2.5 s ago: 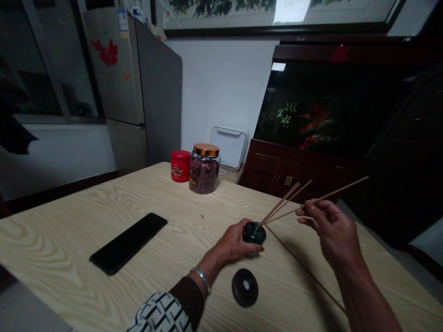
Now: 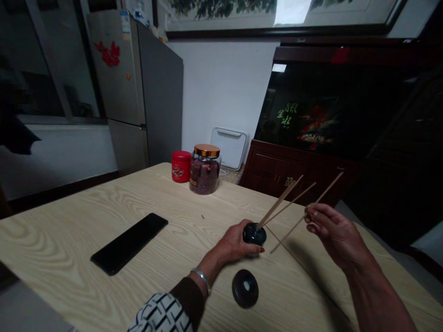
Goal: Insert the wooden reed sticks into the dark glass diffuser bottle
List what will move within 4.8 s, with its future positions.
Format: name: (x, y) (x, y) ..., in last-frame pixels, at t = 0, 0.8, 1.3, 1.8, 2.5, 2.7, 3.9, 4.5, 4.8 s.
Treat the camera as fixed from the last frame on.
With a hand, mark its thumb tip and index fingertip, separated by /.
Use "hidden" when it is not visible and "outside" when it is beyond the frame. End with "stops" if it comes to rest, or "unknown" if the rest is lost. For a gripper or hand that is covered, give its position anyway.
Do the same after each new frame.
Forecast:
wooden reed stick: (308, 212) (311, 199) (294, 202) (287, 203) hidden hidden hidden hidden hidden
wooden reed stick: (301, 266) (301, 266) (301, 266) (301, 266) (293, 255) (293, 233) (303, 195) (279, 201) hidden
right hand: (310, 211)/(309, 210) (297, 206)/(298, 206) (280, 212)/(281, 212) (281, 220)/(279, 218) (300, 255)/(300, 256) (295, 235)/(295, 235) (286, 209)/(286, 208) (267, 218)/(265, 220) (263, 220)/(269, 218)

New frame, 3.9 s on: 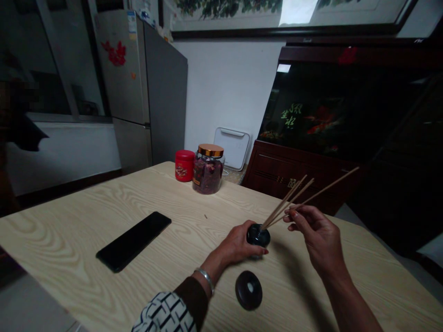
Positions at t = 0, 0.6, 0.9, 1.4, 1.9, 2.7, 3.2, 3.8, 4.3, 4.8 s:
dark glass diffuser bottle: (258, 238) (258, 238) (258, 237) (256, 226) (259, 219) (259, 219) (259, 219) (257, 219) (256, 236) (254, 234)
bunch of wooden reed sticks: hidden (285, 199) (285, 199) (277, 190) (279, 182) (279, 182) (279, 182) (276, 182) (332, 181) (305, 257)
wooden reed stick: (311, 197) (286, 202) hidden hidden hidden hidden hidden hidden hidden hidden
left hand: (268, 255)/(261, 231) (267, 254)/(260, 230) (268, 254)/(260, 230) (259, 246)/(249, 215) (247, 234)/(247, 220) (269, 181)/(255, 117) (256, 202)/(252, 153) (252, 238)/(247, 214) (264, 255)/(258, 229) (263, 255)/(257, 228)
right hand: (292, 211)/(292, 210) (272, 220)/(270, 222) (268, 222)/(274, 219) (258, 225)/(262, 214) (274, 235)/(274, 236) outside (413, 217)/(376, 163) (253, 215)/(258, 208) (304, 183)/(292, 195) (309, 266)/(307, 261)

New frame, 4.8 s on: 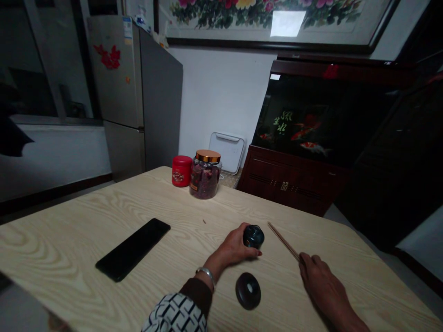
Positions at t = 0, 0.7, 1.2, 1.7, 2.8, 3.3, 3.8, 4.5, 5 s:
dark glass diffuser bottle: (253, 238) (253, 238) (252, 238) (254, 236) (253, 237) (253, 236) (253, 236) (265, 242) (265, 242)
round dark bottle cap: (248, 290) (276, 229) (260, 220) (259, 223) (259, 225) (259, 224) (260, 222) (284, 229) (284, 229)
bunch of wooden reed sticks: (299, 257) hidden hidden (316, 278) stops
left hand: (262, 257)/(255, 231) (262, 256)/(255, 231) (262, 257)/(255, 230) (263, 256)/(256, 231) (263, 256)/(256, 230) (262, 255)/(257, 231) (257, 257)/(248, 219) (270, 163)/(263, 203) (255, 181)/(255, 215)
right hand: (303, 265)/(301, 261) (275, 234)/(276, 217) (262, 226)/(267, 220) (253, 235)/(267, 209) (261, 231)/(263, 210) (257, 231)/(259, 214) (263, 230)/(269, 216) (362, 176)/(352, 230) (339, 195)/(337, 241)

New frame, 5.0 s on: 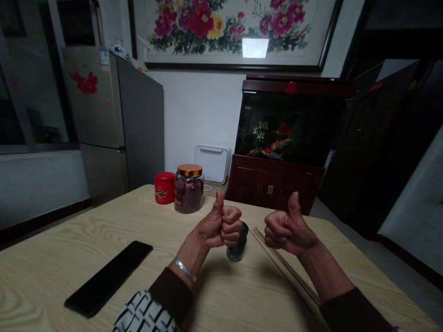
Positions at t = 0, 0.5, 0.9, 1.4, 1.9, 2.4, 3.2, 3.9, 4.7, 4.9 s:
round dark bottle cap: (242, 229) (237, 228) (235, 230) (237, 235) (238, 236) (253, 225) (231, 291) stops
wooden reed stick: hidden hidden hidden hidden hidden hidden hidden (269, 256) (269, 200) (263, 201)
left hand: (221, 191)/(224, 222) (237, 236)/(227, 232) (241, 257)/(237, 240) (241, 264)/(239, 241) (242, 265)/(238, 243) (242, 264)/(238, 241) (243, 259)/(238, 237) stops
right hand: (290, 194)/(289, 234) (238, 224)/(242, 219) (232, 233)/(238, 229) (236, 240)/(239, 231) (237, 251)/(227, 221) (249, 232)/(251, 214) (268, 256)/(268, 259) (275, 257)/(274, 260) (262, 209)/(262, 206) (256, 212)/(257, 210)

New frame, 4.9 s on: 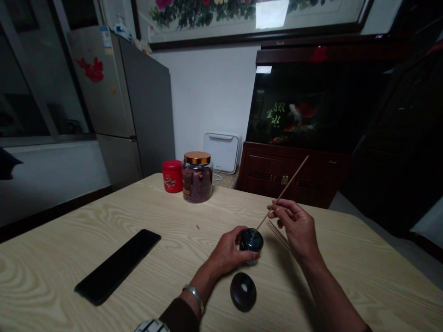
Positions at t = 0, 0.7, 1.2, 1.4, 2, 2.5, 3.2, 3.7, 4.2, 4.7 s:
wooden reed stick: (282, 193) (270, 200) stops
wooden reed stick: hidden hidden hidden hidden (291, 247) (299, 225) (294, 195) (275, 202) stops
right hand: (274, 205)/(274, 203) (261, 219)/(261, 217) (292, 233)/(294, 235) (295, 246)/(296, 246) (296, 247)/(295, 249) (296, 216)/(298, 220) (284, 204)/(285, 205) (276, 216)/(276, 223) (295, 251)/(296, 251) unknown

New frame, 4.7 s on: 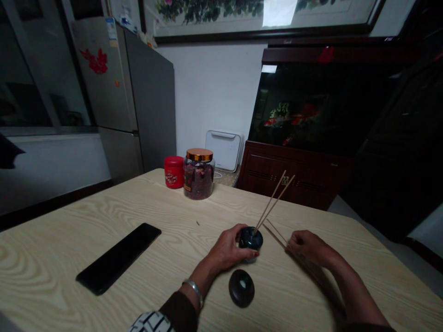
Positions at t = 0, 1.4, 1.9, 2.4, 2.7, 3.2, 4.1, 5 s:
wooden reed stick: hidden hidden (286, 251) (308, 226) (329, 202) (286, 203) (276, 206) (276, 206)
wooden reed stick: hidden hidden hidden hidden hidden hidden (285, 254) (302, 226)

